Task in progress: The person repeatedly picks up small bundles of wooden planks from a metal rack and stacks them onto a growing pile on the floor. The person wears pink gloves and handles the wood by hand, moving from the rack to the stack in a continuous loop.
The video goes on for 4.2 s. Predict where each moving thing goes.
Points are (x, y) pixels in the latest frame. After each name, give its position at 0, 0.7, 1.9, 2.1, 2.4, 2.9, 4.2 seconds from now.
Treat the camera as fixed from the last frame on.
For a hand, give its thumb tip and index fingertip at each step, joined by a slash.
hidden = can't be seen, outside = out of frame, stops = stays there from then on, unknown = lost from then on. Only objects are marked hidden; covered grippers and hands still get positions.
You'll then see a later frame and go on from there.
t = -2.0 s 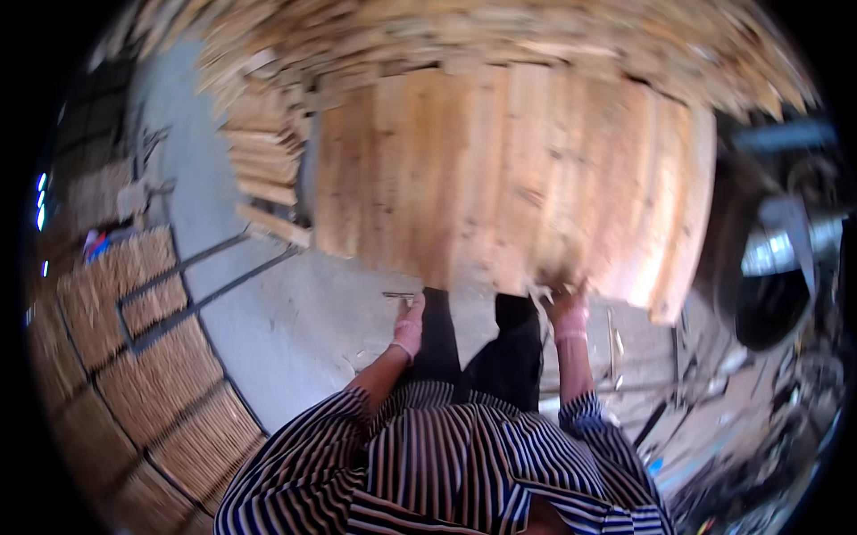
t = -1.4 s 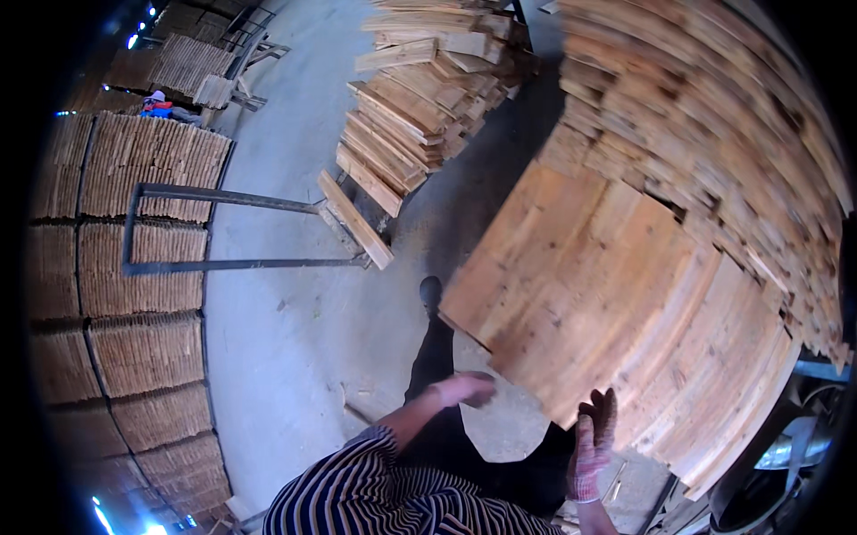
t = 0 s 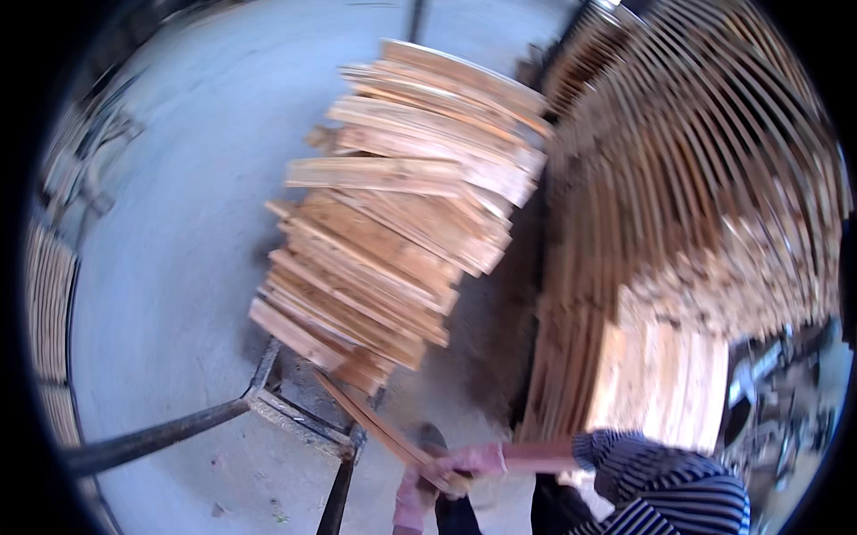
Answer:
long pale wooden plank: (386, 435) (590, 449) (661, 355) (650, 346) (662, 349) (648, 346) (651, 349)
short rough pale plank: hidden (624, 448) (702, 378) (702, 373) (708, 376) (705, 372) hidden
left hand: (412, 467)/(426, 448) (595, 435)/(571, 419) (655, 377)/(660, 339) (653, 369)/(658, 328) (654, 367)/(666, 335) (631, 363)/(642, 326) (419, 365)/(393, 358)
right hand: (428, 466)/(416, 464) (626, 481)/(610, 437) (696, 379)/(697, 363) (700, 378)/(700, 360) (703, 377)/(706, 363) (700, 373)/(703, 358) (442, 338)/(449, 326)

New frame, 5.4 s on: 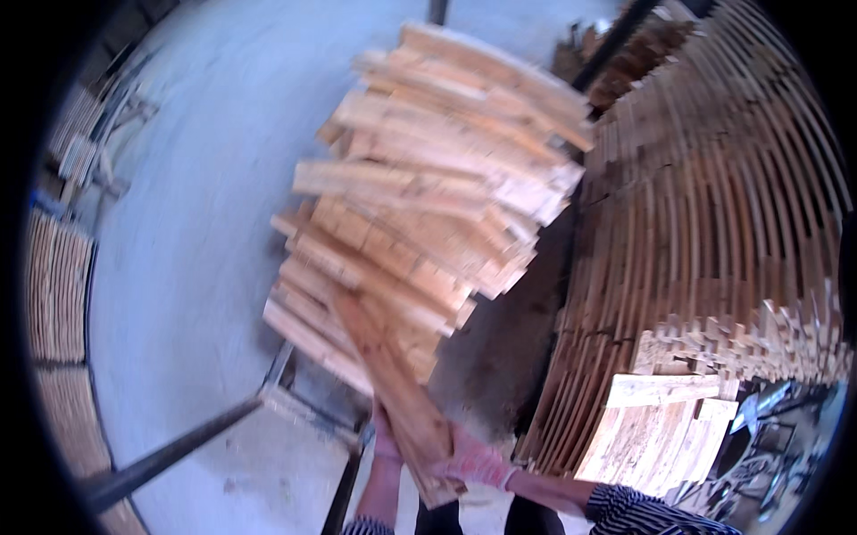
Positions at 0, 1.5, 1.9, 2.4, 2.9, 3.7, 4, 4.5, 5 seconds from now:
wide reddish wooden plank: (391, 374) (625, 474) (626, 476) (644, 487) stops
pale pinkish wooden plank: (402, 421) (686, 470) (689, 471) (712, 479) stops
narrow brown wooden plank: hidden hidden (667, 467) (683, 475) (703, 433) hidden hidden hidden hidden
smooth pale knotted plank: hidden hidden hidden hidden hidden hidden hidden (337, 349) (424, 435)
left hand: (372, 390)/(410, 382) (593, 489)/(620, 458) (593, 493)/(619, 462) (673, 487)/(668, 473) (603, 397)/(584, 381) (407, 372)/(395, 368) (391, 319)/(362, 334) (329, 359)/(336, 361) (385, 432)/(419, 424)
right hand: (431, 468)/(448, 426) (682, 470)/(692, 454) (681, 470)/(692, 456) (677, 502)/(679, 474) (690, 447)/(704, 442) (490, 420)/(496, 399) (421, 347)/(426, 347) (379, 395)/(366, 396) (454, 469)/(446, 463)

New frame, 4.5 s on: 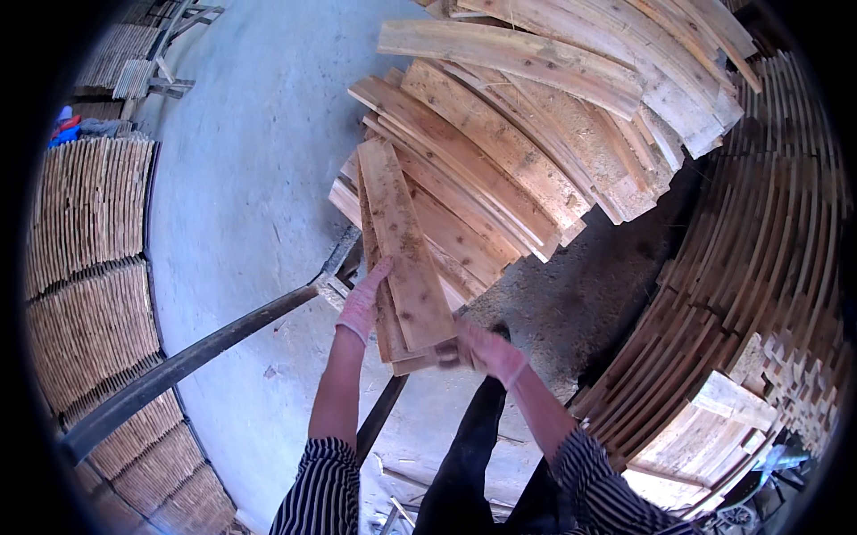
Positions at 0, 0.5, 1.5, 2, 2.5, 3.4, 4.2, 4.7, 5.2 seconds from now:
smooth pale knotted plank: (406, 247) (490, 378) (765, 479) (752, 485) (672, 448) (679, 432) (684, 453) (654, 443) (650, 437)
orange-tinted wooden plank: hidden hidden hidden (756, 513) (696, 451) (654, 440) (710, 478) (707, 459) (687, 450)
light tan wooden plank: hidden hidden hidden (753, 506) (724, 488) (702, 452) stops
rough sawdust-covered plank: hidden hidden (796, 475) (751, 506) (718, 484) stops
left hand: (393, 259)/(402, 260) (444, 362)/(485, 357) (704, 493)/(733, 476) (729, 520)/(747, 482) (688, 447)/(682, 412) (643, 431)/(640, 397) (692, 459)/(686, 431) (659, 453)/(653, 424) (660, 444)/(651, 409)
right hand: (447, 315)/(431, 310) (514, 438)/(505, 418) outside/(773, 485) (720, 529)/(747, 476) (708, 460)/(738, 456) (649, 455)/(684, 437) (692, 467)/(715, 448) (694, 448)/(716, 437) (667, 440)/(688, 425)

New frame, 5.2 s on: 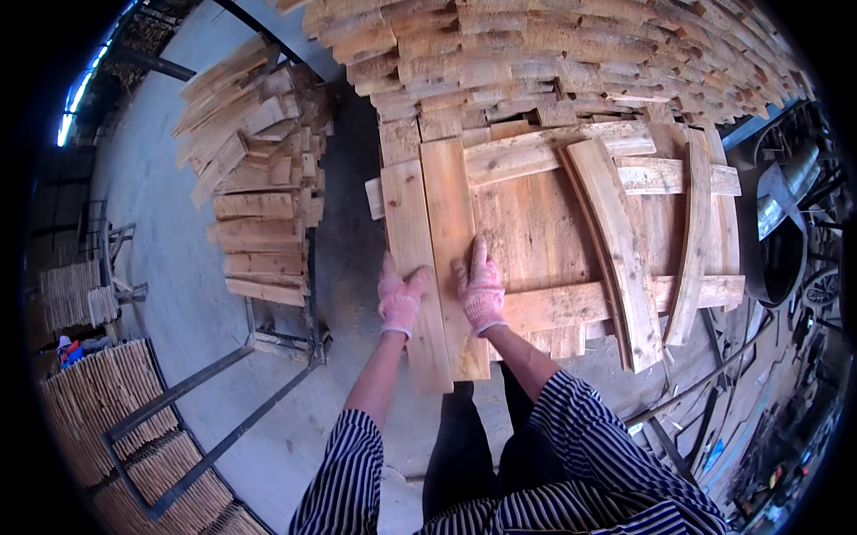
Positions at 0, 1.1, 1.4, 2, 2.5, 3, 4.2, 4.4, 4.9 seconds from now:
narrow brown wooden plank: (695, 238) (695, 238) (695, 238) (686, 243) (581, 232) stops
rough sawdust-covered plank: (601, 257) (609, 244) (543, 226) (542, 236) stops
reddish knotted wooden plank: hidden hidden hidden hidden hidden (244, 276) (248, 270) (271, 289) (277, 314)
pinkish tan wooden plank: hidden hidden hidden hidden hidden (244, 297) (236, 284) (225, 293) (203, 321)
left hand: (429, 272)/(385, 253) (422, 273)/(398, 266) (411, 273)/(394, 264) (410, 273)/(398, 267) (421, 268)/(415, 265) (445, 271)/(404, 259) (273, 293)/(283, 285) (281, 315)/(299, 307) (293, 355)/(314, 345)
right hand: (452, 266)/(478, 237) (568, 241)/(602, 206) (529, 224)/(557, 197) (667, 243)/(694, 222) (559, 232)/(583, 206) (501, 224)/(518, 190) (294, 298)/(294, 266) (290, 312)/(302, 284) (280, 327)/(304, 321)

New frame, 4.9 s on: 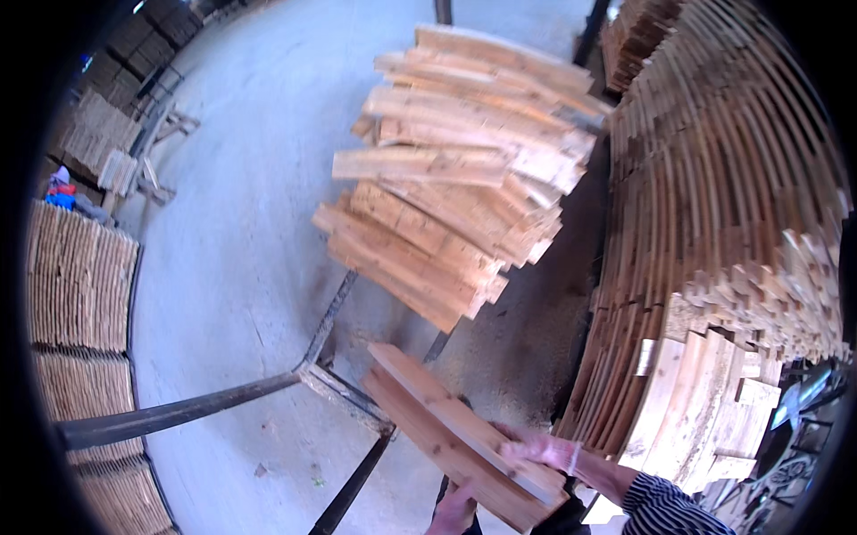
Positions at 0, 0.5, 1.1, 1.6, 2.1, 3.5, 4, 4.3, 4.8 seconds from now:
reddish knotted wooden plank: (462, 421) (670, 360) (744, 444) (743, 397) (733, 422) (716, 416) stops
pinkish tan wooden plank: (442, 448) (720, 469) (777, 470) (768, 457) (703, 467) (757, 421) (753, 408) stops
orange knotted wooden plank: hidden hidden hidden hidden (685, 471) (738, 429) (730, 427) (773, 410) (785, 406)
left hand: (452, 468)/(459, 453) (602, 466)/(595, 407) (725, 489)/(737, 426) (717, 444)/(710, 406) (696, 436)/(673, 423) (733, 401)/(721, 403) (729, 399)/(715, 401) (748, 414)/(729, 406) (712, 448)/(728, 398)
right hand: (491, 451)/(470, 430) (644, 516)/(692, 420) (709, 489)/(747, 418) (715, 504)/(746, 446) (725, 445)/(738, 426) (748, 423)/(744, 413) (739, 407)/(747, 398) (745, 442)/(751, 418) (749, 408)/(756, 398)

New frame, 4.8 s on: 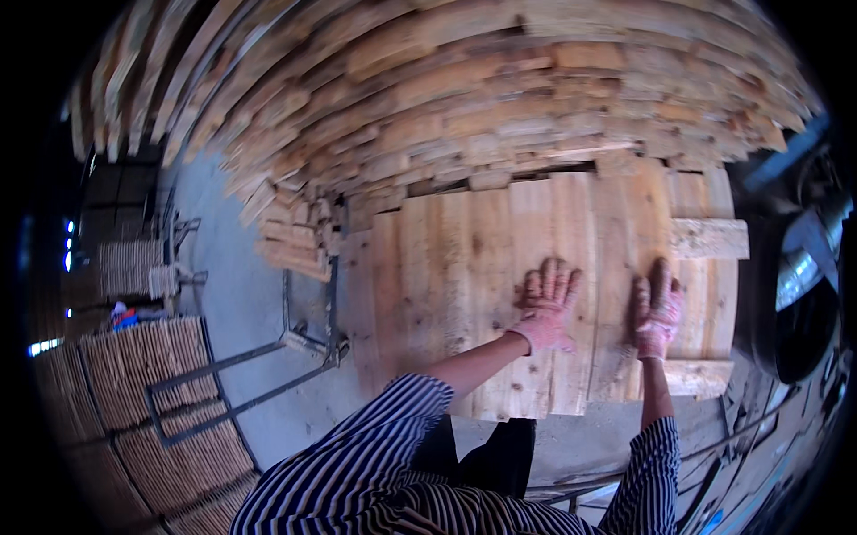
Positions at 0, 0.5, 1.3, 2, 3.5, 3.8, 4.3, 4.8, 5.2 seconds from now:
reddish brown wooden plank: hidden hidden (304, 255) (301, 269) (482, 211) (477, 212) (491, 198) (491, 198) hidden
tan wooden plank: hidden hidden hidden (277, 270) (402, 325) (399, 327) (458, 348) (701, 285) (707, 302)
thin reddish wooden plank: hidden hidden hidden (281, 275) (392, 331) (391, 335) (450, 362) (534, 328) (641, 316)
left hand: (571, 350)/(573, 270) (376, 283)/(352, 269) (316, 254)/(326, 259) (299, 274)/(308, 272) (361, 315)/(387, 300) (354, 314)/(385, 300) (419, 317)/(464, 304) (521, 293)/(552, 296) (622, 299)/(633, 298)
right hand: (643, 282)/(664, 261) (652, 282)/(681, 263) (334, 332)/(342, 305) (297, 282)/(311, 262) (483, 235)/(467, 184) (474, 229)/(459, 187) (442, 374)/(485, 319) (683, 279)/(710, 261) (638, 357)/(665, 300)

